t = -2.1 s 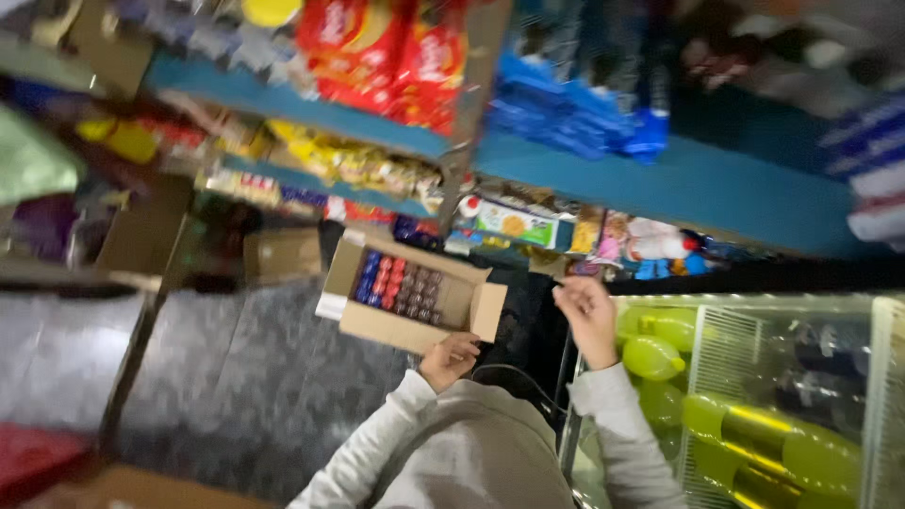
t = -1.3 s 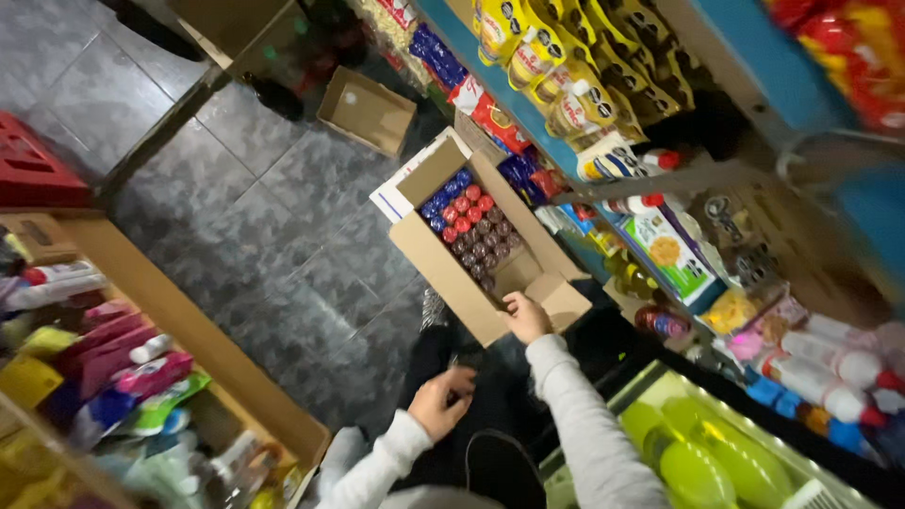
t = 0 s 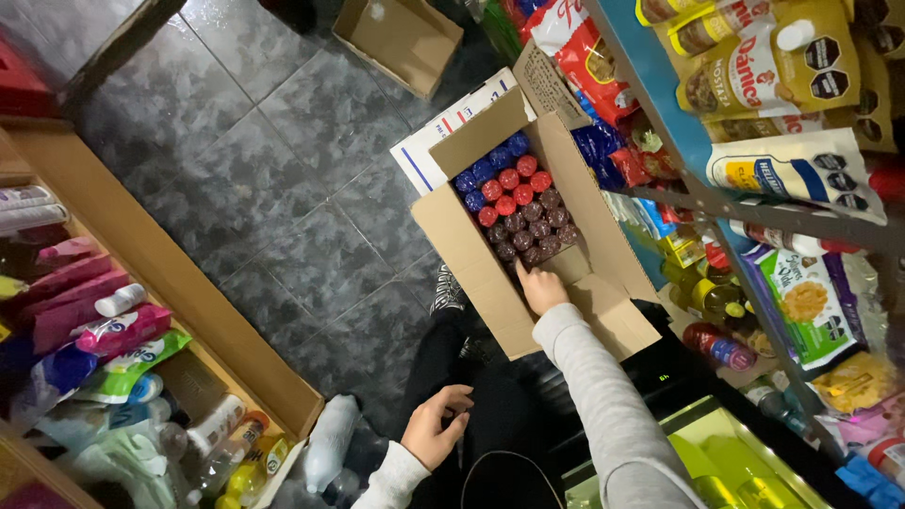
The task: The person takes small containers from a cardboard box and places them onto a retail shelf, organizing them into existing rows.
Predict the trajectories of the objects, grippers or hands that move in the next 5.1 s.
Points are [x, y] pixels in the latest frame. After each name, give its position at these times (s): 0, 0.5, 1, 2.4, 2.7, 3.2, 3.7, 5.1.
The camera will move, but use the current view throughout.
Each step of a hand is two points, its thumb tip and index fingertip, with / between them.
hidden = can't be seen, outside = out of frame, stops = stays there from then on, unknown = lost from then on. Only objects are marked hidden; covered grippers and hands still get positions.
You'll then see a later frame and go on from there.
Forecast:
small brown container with red label: [516, 264] [518, 271] [530, 280] outside outside hidden outside hidden
left hand: [463, 414]/[473, 391] [462, 407]/[468, 385] [461, 420]/[470, 394] outside outside outside outside outside
right hand: [534, 280]/[516, 257] [534, 281]/[530, 287] [547, 310]/[522, 276] outside outside unknown

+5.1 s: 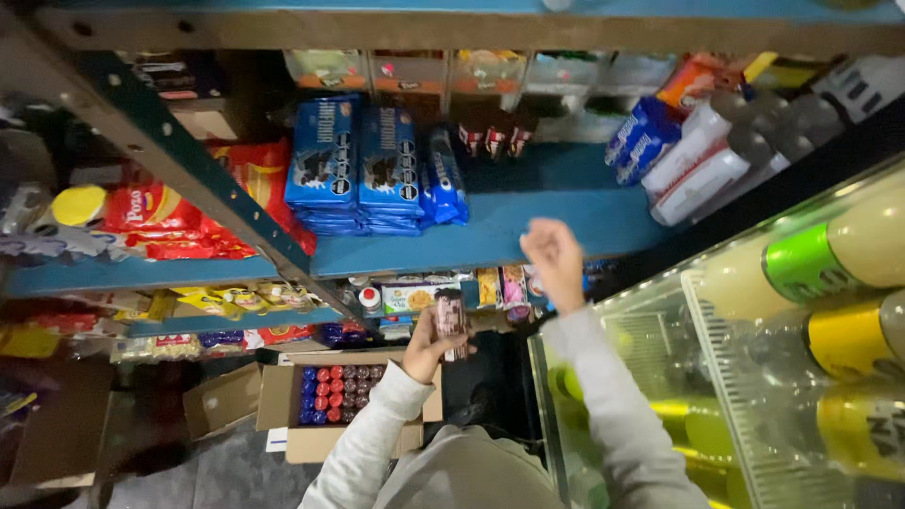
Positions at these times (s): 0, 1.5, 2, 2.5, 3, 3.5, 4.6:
small brown container with red label: [450, 321] [558, 132] [541, 138] [534, 142] stops
left hand: [467, 336]/[454, 313] [455, 354]/[467, 344] [445, 355]/[457, 345] [438, 360]/[448, 347] [391, 395]/[395, 381] [344, 481]/[343, 468] [352, 498]/[356, 488]
right hand: [520, 238]/[532, 223] [546, 147]/[571, 124] [530, 151]/[546, 134] [554, 172]/[569, 153] [442, 334]/[442, 324] [349, 443]/[346, 422] [362, 418]/[364, 389]

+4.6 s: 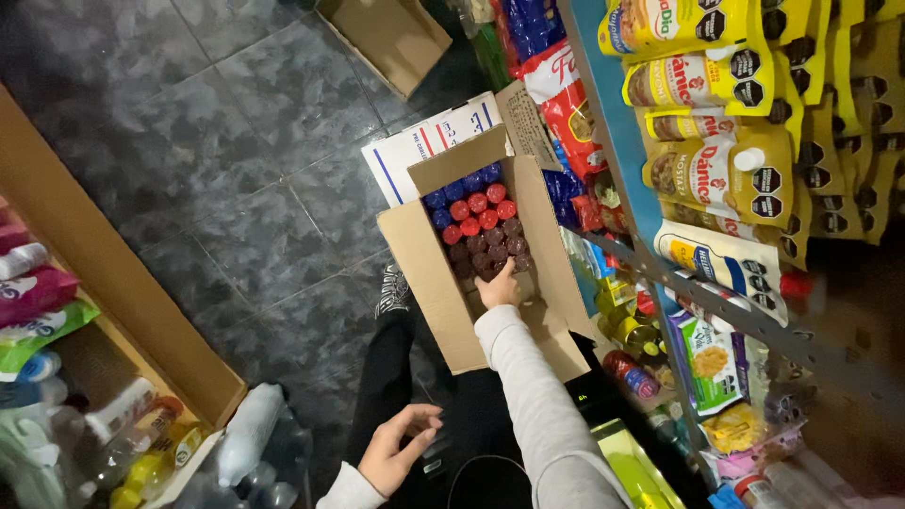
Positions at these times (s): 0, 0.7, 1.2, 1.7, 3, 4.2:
small brown container with red label: hidden [491, 298] [582, 407] outside outside outside
small brown container with red label: hidden [507, 288] [603, 366] outside outside outside
left hand: [433, 428]/[441, 414] [459, 443]/[466, 425] [533, 483]/[531, 445] outside outside outside
right hand: [477, 278]/[512, 258] [483, 305]/[512, 280] [551, 396]/[586, 350] outside outside outside

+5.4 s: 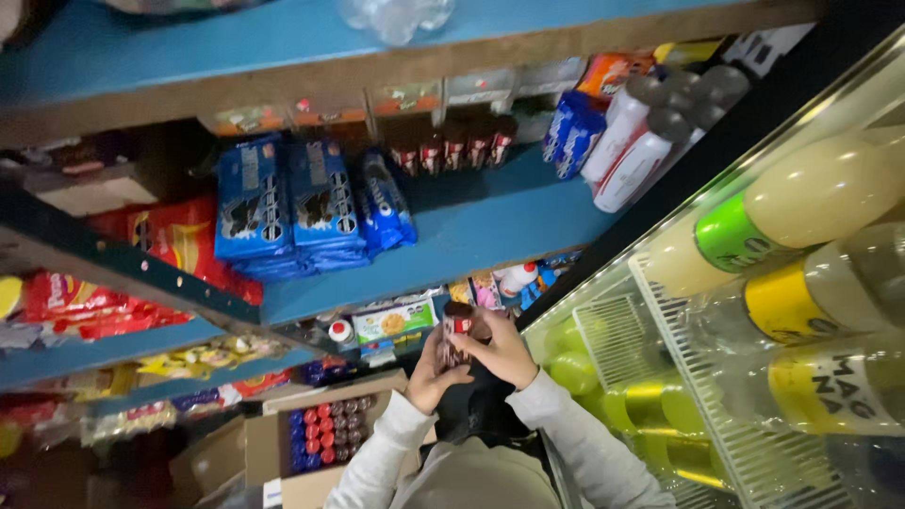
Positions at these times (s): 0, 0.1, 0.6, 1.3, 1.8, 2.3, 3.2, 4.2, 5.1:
small brown container with red label: [457, 332] [473, 297] [542, 146] [525, 147] [510, 142] stops
small brown container with red label: hidden hidden hidden hidden hidden hidden [344, 423] [352, 422] outside
left hand: [469, 363]/[445, 319] [461, 367]/[437, 322] [453, 373]/[455, 355] [444, 376]/[448, 360] [427, 397]/[428, 376] [374, 469]/[368, 450] [375, 506]/[375, 495] [388, 500]/[388, 490] outside/[291, 487]
right hand: [442, 338]/[451, 322] [467, 301]/[471, 285] [529, 147]/[547, 131] [508, 167]/[541, 139] [484, 230]/[489, 213] [338, 427]/[335, 426] [358, 432]/[340, 410] [362, 424]/[351, 412] outside

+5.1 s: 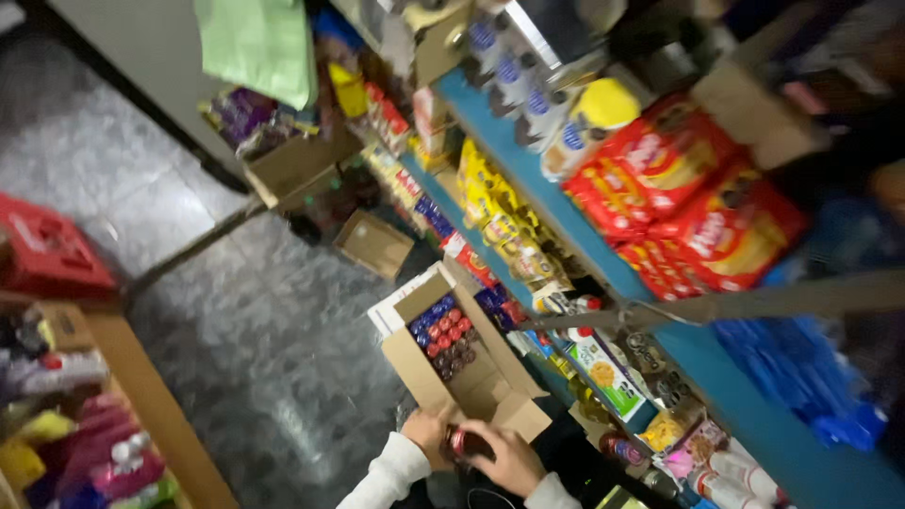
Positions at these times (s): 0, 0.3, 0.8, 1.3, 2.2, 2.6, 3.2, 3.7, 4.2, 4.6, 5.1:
small brown container with red label: [467, 444] [499, 478] outside outside outside outside outside outside outside outside outside
small brown container with red label: [450, 440] [507, 455] [650, 493] outside [694, 498] [686, 496] [671, 498] [671, 508] outside stops
left hand: [458, 462]/[462, 399] [483, 494]/[481, 460] outside outside outside outside outside outside outside stops
right hand: [466, 456]/[459, 427] [493, 486]/[488, 444] outside outside outside outside outside outside outside outside outside

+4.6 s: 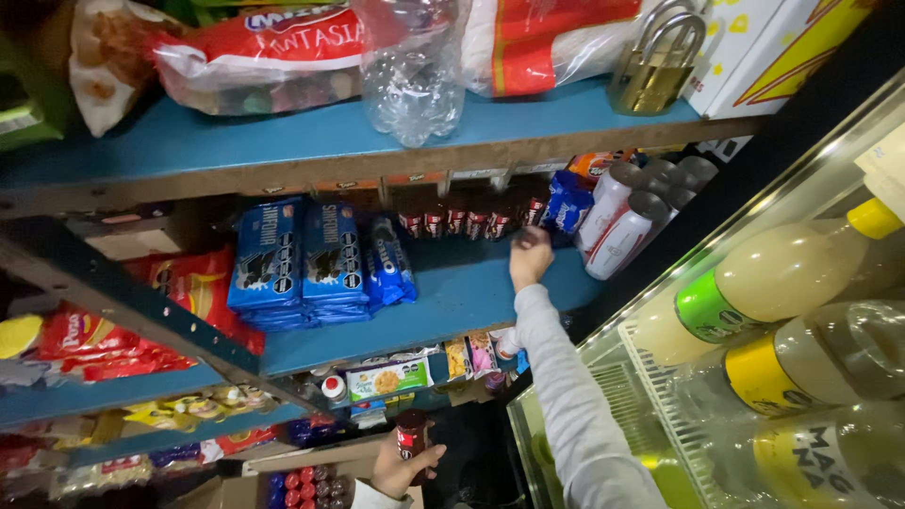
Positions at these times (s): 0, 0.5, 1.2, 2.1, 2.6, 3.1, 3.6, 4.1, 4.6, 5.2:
small brown container with red label: [412, 436] [412, 431] [406, 436] [409, 431] [408, 404] [424, 391] [437, 279] [427, 238] [425, 241] [419, 238]
left hand: [442, 443]/[434, 426] [443, 439]/[435, 424] [437, 442]/[429, 427] [440, 441]/[432, 423] [437, 425]/[419, 398] [441, 410]/[420, 392] [423, 428]/[408, 407] [409, 447]/[402, 435] [404, 449]/[399, 437] [399, 451]/[393, 439]
right hand: [520, 240]/[526, 226] [484, 229]/[488, 232] [491, 216]/[502, 236] [510, 220]/[520, 224] [471, 323]/[471, 316] [422, 405]/[426, 384] [431, 291]/[447, 262] [418, 251]/[436, 233] [418, 258]/[439, 242] [396, 270]/[408, 272]

